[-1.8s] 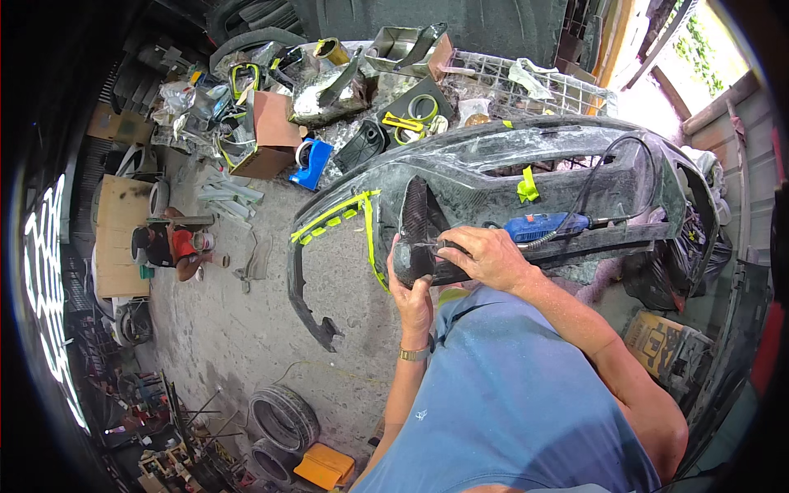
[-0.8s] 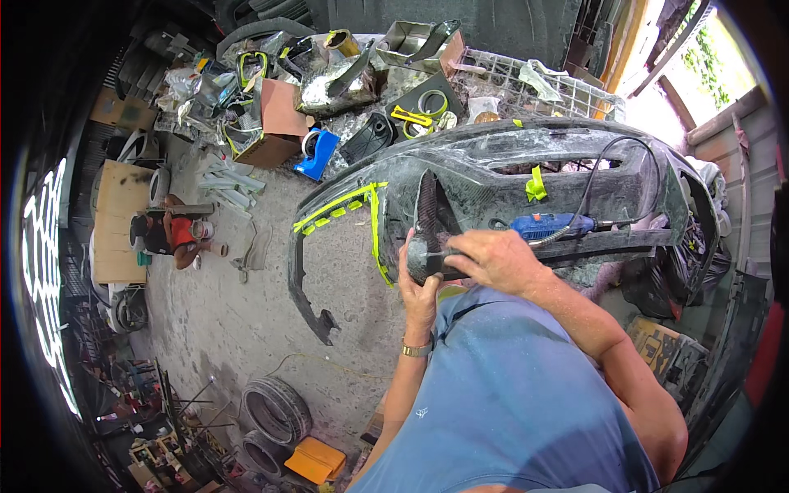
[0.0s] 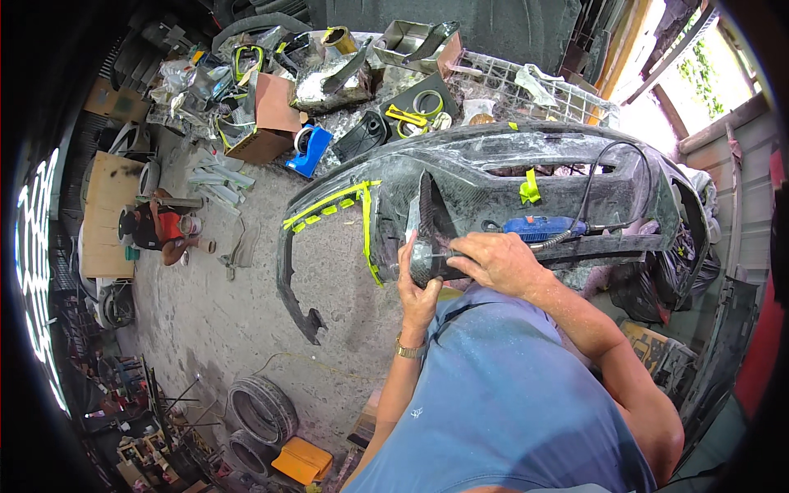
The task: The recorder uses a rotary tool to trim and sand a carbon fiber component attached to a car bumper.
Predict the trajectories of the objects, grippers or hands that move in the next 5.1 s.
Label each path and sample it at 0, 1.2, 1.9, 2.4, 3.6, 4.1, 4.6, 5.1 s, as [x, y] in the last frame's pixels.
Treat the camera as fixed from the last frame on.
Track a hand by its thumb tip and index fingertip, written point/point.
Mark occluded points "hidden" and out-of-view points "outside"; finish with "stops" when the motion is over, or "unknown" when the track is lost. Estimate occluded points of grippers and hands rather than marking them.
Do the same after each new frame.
black carbon fiber cover piece: [430, 234] [433, 234] [433, 234] [414, 241] [442, 257] [442, 259] stops
rotary tool with flexible-shaft handpiece: [461, 255] [466, 261] [466, 263] [457, 233] [473, 250] stops
left hand: [437, 283]/[418, 235] [442, 280]/[424, 234] [441, 282]/[423, 234] [377, 254]/[390, 220] [426, 243]/[424, 224] [426, 244]/[424, 225] [424, 247]/[423, 228] [423, 251]/[422, 231]
right hand: [453, 263]/[456, 247] [458, 271]/[462, 255] [458, 270]/[462, 254] [447, 244]/[449, 228] [465, 265]/[463, 248] [466, 258]/[467, 242] [466, 260]/[465, 244] [464, 264]/[462, 248]

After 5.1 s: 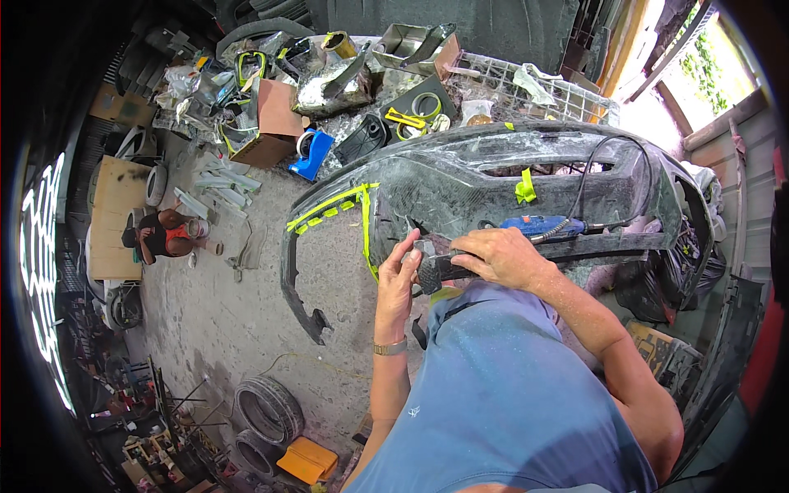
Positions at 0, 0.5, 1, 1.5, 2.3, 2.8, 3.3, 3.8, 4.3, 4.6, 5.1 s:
black carbon fiber cover piece: [434, 264] [429, 262] [431, 265] [433, 265] [431, 266] [429, 262] [430, 265] [414, 258] [406, 238] [419, 238] [432, 257]
rotary tool with flexible-shaft handpiece: [465, 251] [460, 249] [463, 256] [465, 261] [461, 247] [459, 260] [462, 265] [447, 257] [474, 242] [485, 232] [479, 237]
left hand: [418, 251]/[418, 232] [411, 244]/[418, 228] [415, 244]/[421, 228] [419, 245]/[423, 229] [414, 248]/[420, 232] [411, 243]/[417, 229] [414, 245]/[420, 231] [388, 243]/[405, 228] [378, 250]/[378, 226] [393, 251]/[391, 225] [404, 266]/[399, 242]
right hand: [458, 264]/[457, 248] [453, 261]/[452, 243] [456, 271]/[457, 253] [458, 271]/[458, 254] [454, 259]/[453, 242] [454, 276]/[456, 259] [454, 276]/[457, 258] [440, 270]/[439, 254] [455, 250]/[469, 243] [468, 237]/[472, 235] [464, 247]/[460, 235]

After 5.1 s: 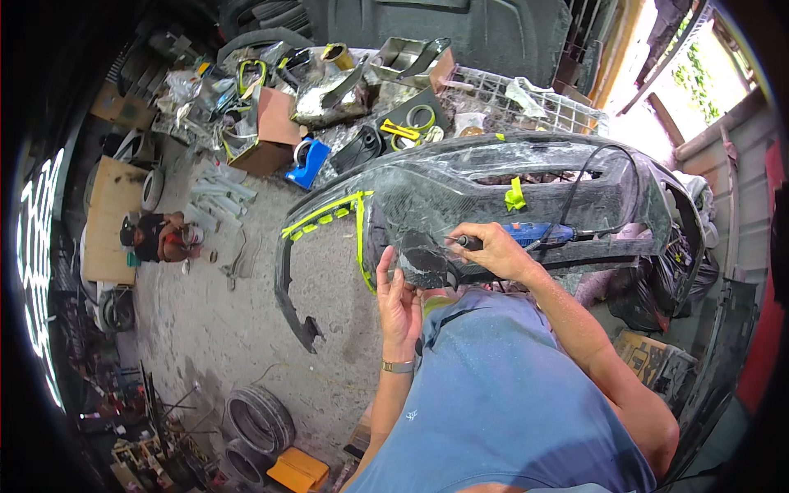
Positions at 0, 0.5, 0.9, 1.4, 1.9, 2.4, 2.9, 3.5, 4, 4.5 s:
black carbon fiber cover piece: [423, 263] [406, 262] [425, 259] [439, 257] [438, 259] [437, 258] [409, 257] stops
rotary tool with flexible-shaft handpiece: [469, 243] [452, 246] [469, 243] [475, 243] [474, 250] [472, 245] [450, 252] [428, 251] [430, 256] [430, 259]
left hand: [396, 271]/[390, 248] [372, 260]/[380, 239] [411, 232]/[418, 221] [429, 226]/[437, 217] [430, 230]/[438, 220] [426, 228]/[435, 218] [387, 235]/[403, 220] [380, 236]/[405, 221] [384, 233]/[409, 219] [387, 236]/[412, 222]
right hand: [454, 253]/[450, 241] [441, 260]/[454, 249] [462, 256]/[461, 238] [467, 257]/[470, 239] [466, 262]/[467, 244] [463, 257]/[465, 241] [440, 266]/[440, 248] [419, 265]/[426, 249] [423, 270]/[426, 254] [424, 271]/[427, 255]

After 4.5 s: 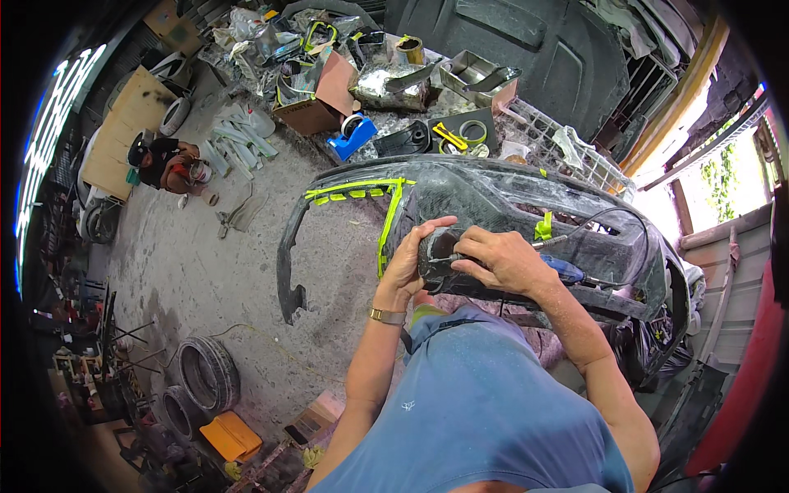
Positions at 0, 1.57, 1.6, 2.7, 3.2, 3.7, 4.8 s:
left hand: [430, 224]/[453, 219] [430, 225]/[453, 221] [429, 225]/[452, 220] [438, 224]/[452, 218] [439, 225]/[453, 218] [441, 225]/[454, 218] [409, 219]/[430, 212]

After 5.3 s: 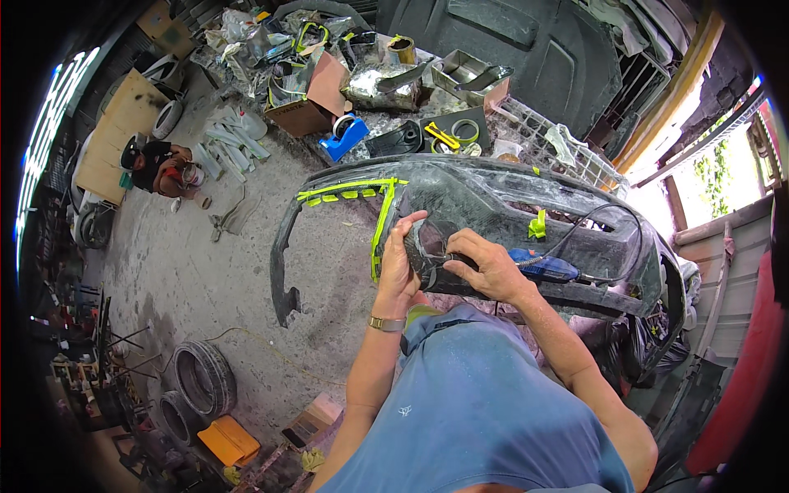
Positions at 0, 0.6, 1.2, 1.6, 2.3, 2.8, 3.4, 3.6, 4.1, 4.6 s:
black carbon fiber cover piece: [427, 253] [426, 252] [424, 253] [430, 243] [442, 245] [448, 247] stops
rotary tool with flexible-shaft handpiece: [462, 259] [462, 257] [460, 260] [487, 253] [484, 258] [486, 262] [491, 257] stops
left hand: [400, 219]/[421, 211] [396, 219]/[419, 211] [396, 221]/[418, 212] [406, 222]/[421, 212] [419, 226]/[427, 215] [429, 225]/[437, 215] [443, 217]/[453, 214] stops
right hand: [447, 268]/[449, 253] [446, 267]/[450, 252] [446, 270]/[449, 254] [477, 261]/[483, 248] [472, 262]/[485, 255] [477, 268]/[484, 259] [481, 265]/[489, 254] stops

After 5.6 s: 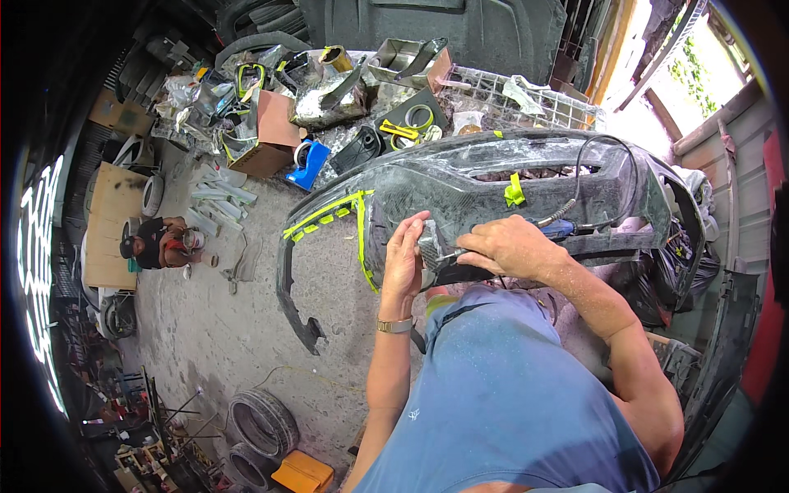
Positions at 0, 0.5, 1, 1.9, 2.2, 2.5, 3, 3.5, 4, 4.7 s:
black carbon fiber cover piece: [430, 248] [429, 249] [436, 250] [439, 248] [438, 248] [440, 249] [431, 251] [429, 254] [428, 248] [419, 236]
rotary tool with flexible-shaft handpiece: [471, 250] [470, 253] [470, 248] [469, 243] [469, 255] [469, 253] [471, 267] [530, 202] [524, 193] [550, 227]
left hand: [419, 220]/[429, 213] [417, 222]/[426, 213] [425, 224]/[433, 215] [429, 221]/[436, 215] [428, 220]/[435, 214] [428, 221]/[435, 215] [412, 224]/[423, 218] [423, 245]/[428, 221] [442, 267]/[436, 230] [421, 287]/[407, 249]
right hand: [462, 262]/[469, 247] [464, 265]/[470, 250] [463, 259]/[471, 244] [458, 257]/[472, 242] [460, 269]/[475, 253] [460, 268]/[472, 252] [467, 282]/[475, 266] [516, 203]/[515, 201] [529, 198]/[519, 190] [552, 234]/[545, 216]

